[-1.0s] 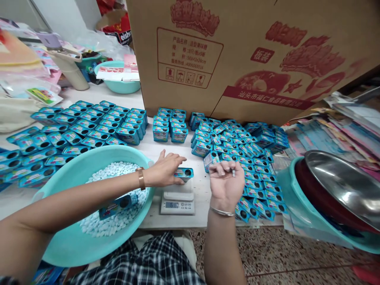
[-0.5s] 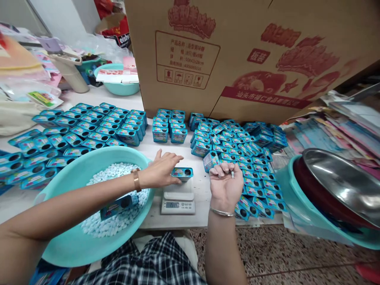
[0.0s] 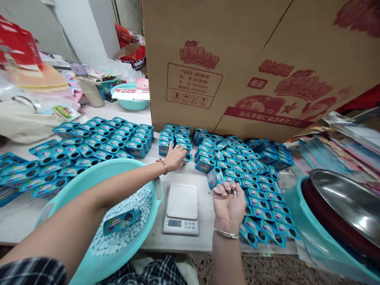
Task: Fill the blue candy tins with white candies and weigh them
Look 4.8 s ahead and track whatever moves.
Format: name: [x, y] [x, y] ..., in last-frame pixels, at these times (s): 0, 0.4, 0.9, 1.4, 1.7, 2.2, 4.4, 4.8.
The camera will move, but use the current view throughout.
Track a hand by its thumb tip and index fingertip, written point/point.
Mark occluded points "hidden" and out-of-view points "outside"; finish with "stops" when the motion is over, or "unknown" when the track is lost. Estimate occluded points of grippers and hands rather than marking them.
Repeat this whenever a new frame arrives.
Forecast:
blue candy tin: [121, 222] [121, 222] [139, 194] [185, 193] [185, 193] [185, 193] [193, 192] [187, 195]
handful of white candies: [232, 192] [235, 200] [228, 203] [245, 214] [229, 202] [220, 190] [212, 197] [230, 211]
left hand: [184, 161]/[187, 155] [154, 194]/[156, 169] [137, 204]/[142, 189] [182, 202]/[180, 167] [132, 191]/[122, 162] [159, 197]/[159, 174] [185, 196]/[198, 184] [174, 197]/[172, 164]
right hand: [236, 182]/[235, 189] [236, 189]/[236, 196] [230, 191]/[230, 199] [251, 203]/[248, 210] [234, 190]/[231, 195] [225, 181]/[222, 186] [218, 186]/[219, 189] [235, 196]/[234, 199]

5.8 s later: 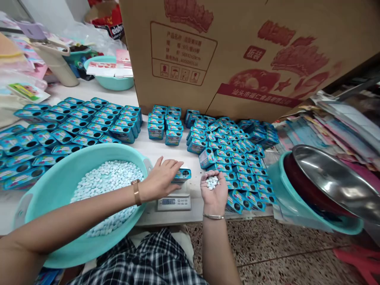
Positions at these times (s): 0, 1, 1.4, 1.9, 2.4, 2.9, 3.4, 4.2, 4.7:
blue candy tin: [180, 175] [180, 176] [180, 176] [182, 176] [182, 180] [180, 175] [195, 174] [178, 176] [178, 176]
handful of white candies: [211, 183] [241, 184] [241, 192] [225, 188] [216, 188] [220, 188] [204, 181] [218, 187] [226, 191]
left hand: [180, 186]/[185, 165] [171, 179]/[171, 152] [161, 177]/[163, 163] [174, 175]/[173, 175] [194, 169]/[197, 158] [176, 184]/[179, 164] [191, 177]/[196, 174] [177, 184]/[178, 165] [143, 174]/[139, 149]
right hand: [219, 172]/[219, 174] [241, 171]/[246, 180] [243, 179]/[248, 187] [225, 175]/[230, 181] [220, 175]/[222, 179] [226, 177]/[227, 180] [209, 173]/[210, 172] [224, 174]/[222, 179] [232, 178]/[231, 183]

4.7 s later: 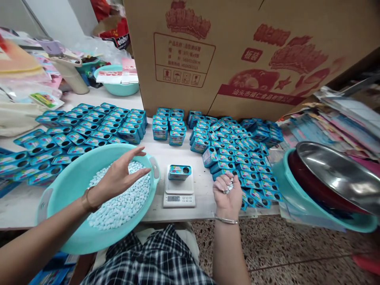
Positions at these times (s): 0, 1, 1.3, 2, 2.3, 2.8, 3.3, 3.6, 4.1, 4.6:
handful of white candies: [229, 187] [202, 164] [202, 166] [218, 171] [218, 172] [207, 170] [217, 175] [220, 175] [230, 179] [224, 176]
left hand: [149, 169]/[145, 147] [191, 170]/[192, 168] [197, 166]/[201, 163] [186, 165]/[186, 168] [189, 157]/[188, 159] [203, 172]/[201, 177] [191, 164]/[189, 166] [189, 161]/[189, 162] [180, 155]/[180, 149] [183, 181]/[187, 163]
right hand: [235, 174]/[233, 178] [211, 152]/[207, 155] [210, 152]/[207, 156] [224, 160]/[227, 163] [225, 160]/[226, 164] [210, 157]/[210, 161] [222, 163]/[225, 167] [227, 164]/[230, 168] [235, 170]/[238, 172] [230, 166]/[232, 169]

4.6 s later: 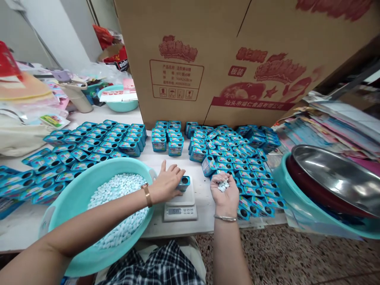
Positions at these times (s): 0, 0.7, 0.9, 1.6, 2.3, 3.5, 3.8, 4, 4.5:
blue candy tin: [182, 183] [160, 149] stops
blue candy tin: [198, 155] [198, 155] [198, 155] [198, 153] [196, 166] [204, 168] [181, 181] [181, 185] [183, 186]
handful of white candies: [223, 185] [228, 188] [229, 190] [242, 202] [239, 204] [243, 202] [234, 200] [231, 201] [264, 270]
left hand: [182, 192]/[186, 174] [166, 148]/[167, 137] [183, 157]/[186, 143] [196, 161]/[204, 139] [193, 172]/[204, 154] [200, 173]/[206, 163] [181, 185]/[182, 176] [179, 192]/[179, 182] [184, 195]/[183, 182]
right hand: [228, 174]/[229, 177] [232, 177]/[235, 181] [233, 178]/[235, 182] [248, 190]/[250, 195] [243, 192]/[247, 196] [246, 190]/[250, 195] [238, 186]/[241, 191] [235, 187]/[237, 191] [269, 250]/[272, 259]

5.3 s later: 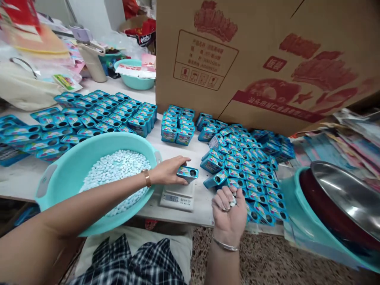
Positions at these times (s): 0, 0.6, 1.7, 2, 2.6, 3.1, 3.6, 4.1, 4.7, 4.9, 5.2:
blue candy tin: [187, 173] [188, 172] [186, 171] [188, 171] [191, 173] [187, 160] [184, 142] stops
blue candy tin: [206, 135] [206, 135] [206, 135] [206, 135] [206, 135] [206, 135] [207, 132] [207, 131] [185, 175] stops
handful of white candies: [232, 202] [217, 166] [242, 185] [249, 198] [245, 196] [246, 197] [257, 203] [263, 214] [236, 201] [230, 193] [226, 180]
left hand: [188, 185]/[191, 161] [190, 183]/[195, 164] [189, 179]/[193, 159] [184, 162]/[186, 158] [193, 168]/[189, 169] [190, 164]/[192, 157] [207, 136]/[206, 125] [209, 136]/[203, 128] [182, 184]/[178, 145] [175, 180]/[168, 140] [174, 182]/[171, 144]
right hand: [238, 187]/[236, 193] [227, 152]/[219, 158] [253, 169]/[251, 175] [260, 182]/[259, 189] [253, 181]/[254, 187] [253, 182]/[256, 189] [265, 189]/[265, 196] [270, 198]/[272, 206] [245, 185]/[243, 191] [239, 179]/[237, 184] [234, 165]/[230, 172]

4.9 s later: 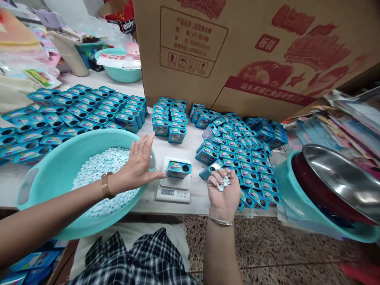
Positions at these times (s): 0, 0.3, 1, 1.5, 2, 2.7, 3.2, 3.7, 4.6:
handful of white candies: [224, 183] [219, 170] [200, 159] [206, 158] [240, 180] [231, 177] [209, 164] [208, 166] [236, 177]
left hand: [167, 175]/[156, 134] [166, 177]/[160, 138] [186, 177]/[189, 163] [184, 176]/[187, 163] [165, 164]/[170, 149] [171, 160]/[179, 160] [173, 165]/[172, 166] [176, 165]/[174, 167] [176, 149]/[174, 152]
right hand: [233, 168]/[230, 174] [227, 155]/[223, 162] [209, 145]/[202, 152] [213, 147]/[208, 153] [245, 167]/[245, 175] [236, 165]/[234, 172] [219, 153]/[211, 160] [217, 152]/[210, 160] [242, 165]/[239, 171]

